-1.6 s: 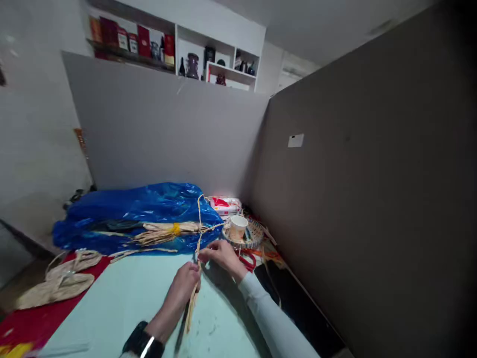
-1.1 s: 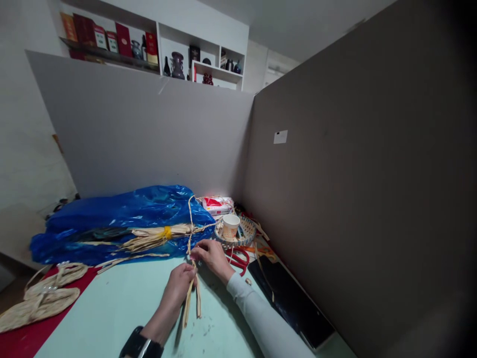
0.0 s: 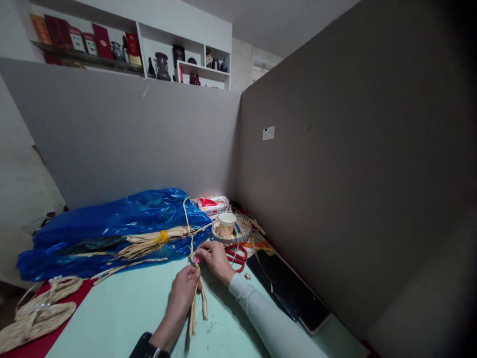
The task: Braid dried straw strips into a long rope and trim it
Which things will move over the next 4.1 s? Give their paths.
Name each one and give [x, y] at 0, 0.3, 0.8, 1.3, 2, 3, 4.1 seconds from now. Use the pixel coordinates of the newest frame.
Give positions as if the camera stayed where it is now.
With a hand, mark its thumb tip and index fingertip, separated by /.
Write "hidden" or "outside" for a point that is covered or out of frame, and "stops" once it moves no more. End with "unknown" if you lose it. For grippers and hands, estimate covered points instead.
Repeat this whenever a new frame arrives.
braided straw rope: [192, 253] [191, 258] [191, 256] [190, 255] [191, 260] stops
left hand: [205, 269]/[202, 265] [207, 273]/[205, 270] [205, 271]/[202, 269] [205, 273]/[202, 270] [205, 275]/[205, 273] [205, 290]/[211, 291] [203, 267]/[204, 278]
right hand: [194, 248]/[195, 253] [192, 257]/[194, 255] [194, 250]/[193, 259] [188, 256]/[191, 257] [197, 281]/[196, 283] [206, 277]/[202, 285] [206, 278]/[201, 289]

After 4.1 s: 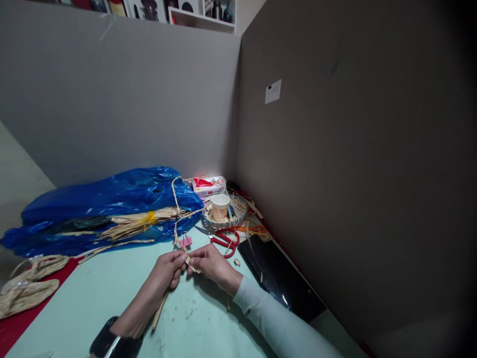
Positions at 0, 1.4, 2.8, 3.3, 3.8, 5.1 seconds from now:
wide dried straw strip: hidden hidden hidden [260, 208] [246, 225] [200, 281]
thin dried straw strip: [254, 256] [254, 256] [229, 290] [225, 264] stops
left hand: [190, 251]/[190, 261] [190, 257]/[191, 265] [191, 260]/[183, 277] [192, 259]/[184, 276] [193, 259]/[184, 276] [191, 258]/[188, 263]
right hand: [191, 264]/[183, 274] [187, 261]/[186, 273] [218, 239]/[220, 238] [265, 225]/[258, 224] [246, 218]/[247, 222] [215, 304]/[193, 288]

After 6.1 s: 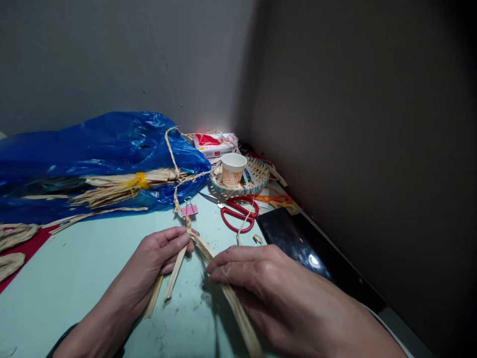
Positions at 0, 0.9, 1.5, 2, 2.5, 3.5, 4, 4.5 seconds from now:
wide dried straw strip: [225, 283] [181, 316] [212, 277] [254, 310] [233, 324] [196, 243] [191, 243] hidden
left hand: [198, 235]/[194, 244] [197, 244]/[191, 247] [194, 240]/[183, 257] [193, 238]/[183, 255] [190, 245]/[185, 254] [189, 236]/[186, 247] [193, 243]/[188, 248] [195, 243]/[185, 251]
right hand: [235, 296]/[205, 294] [179, 244]/[182, 255] [190, 243]/[194, 257] [192, 241]/[194, 253] [190, 238]/[182, 248] [203, 241]/[206, 256] [196, 236]/[197, 246] [198, 243]/[198, 252]

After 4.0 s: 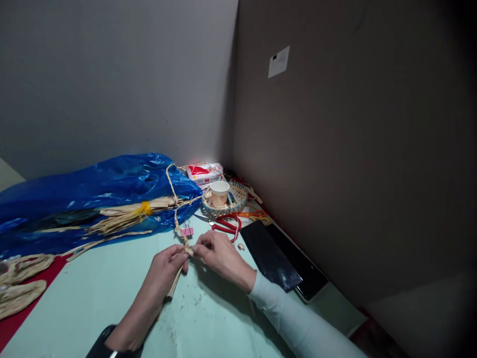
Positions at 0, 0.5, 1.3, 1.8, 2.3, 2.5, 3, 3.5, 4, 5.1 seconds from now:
wide dried straw strip: [192, 253] hidden hidden [221, 302] [217, 304] [213, 306] [227, 301] [226, 304] [235, 299] hidden
left hand: [194, 252]/[189, 257] [195, 251]/[188, 260] [192, 250]/[187, 259] [190, 250]/[188, 260] [182, 248]/[179, 259] [187, 261]/[196, 266] [188, 284]/[202, 263] [191, 252]/[188, 257] [196, 247]/[194, 259] [191, 247]/[192, 253]
right hand: [195, 247]/[196, 255] [197, 253]/[197, 261] [192, 252]/[191, 260] [189, 250]/[189, 254] [193, 254]/[191, 257] [194, 254]/[191, 255] [194, 252]/[193, 255] [192, 253]/[192, 257] [197, 252]/[195, 257] [187, 273]/[181, 272]

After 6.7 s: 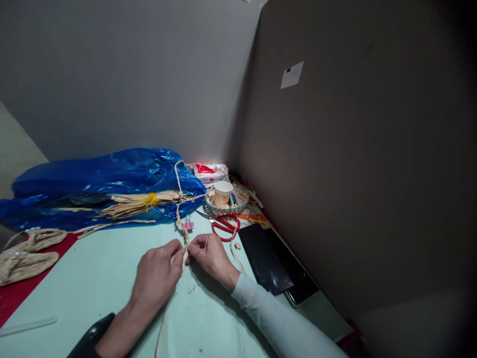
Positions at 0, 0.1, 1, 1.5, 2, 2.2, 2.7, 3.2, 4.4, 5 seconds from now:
wide dried straw strip: [163, 318] [162, 318] [152, 318] [158, 320] [151, 314] [144, 324] hidden hidden [213, 308] [209, 296]
left hand: [184, 251]/[184, 263] [189, 260]/[195, 266] [196, 241]/[190, 255] [192, 243]/[191, 254] [192, 247]/[189, 256] [191, 247]/[188, 249] [182, 249]/[181, 265] [187, 270]/[199, 269] [200, 255]/[189, 258] [190, 249]/[182, 257]
right hand: [191, 249]/[186, 256] [191, 249]/[188, 256] [197, 248]/[193, 259] [190, 264]/[185, 263] [194, 244]/[192, 254] [189, 246]/[190, 261] [186, 250]/[188, 257] [185, 250]/[187, 255] [193, 258]/[190, 256] [197, 250]/[195, 264]

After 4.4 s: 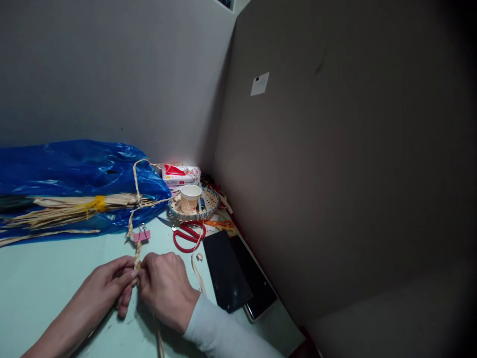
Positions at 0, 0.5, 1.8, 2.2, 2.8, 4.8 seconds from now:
braided straw rope: [137, 245] [129, 245] [130, 247] [135, 246] hidden [152, 234]
wide dried straw strip: [160, 338] [154, 324] [158, 309] [175, 320] hidden hidden
left hand: [150, 272]/[136, 276] [136, 266]/[125, 277] [130, 274]/[125, 285] [146, 268]/[144, 267] unknown
right hand: [142, 276]/[139, 274] [147, 266]/[142, 285] unknown

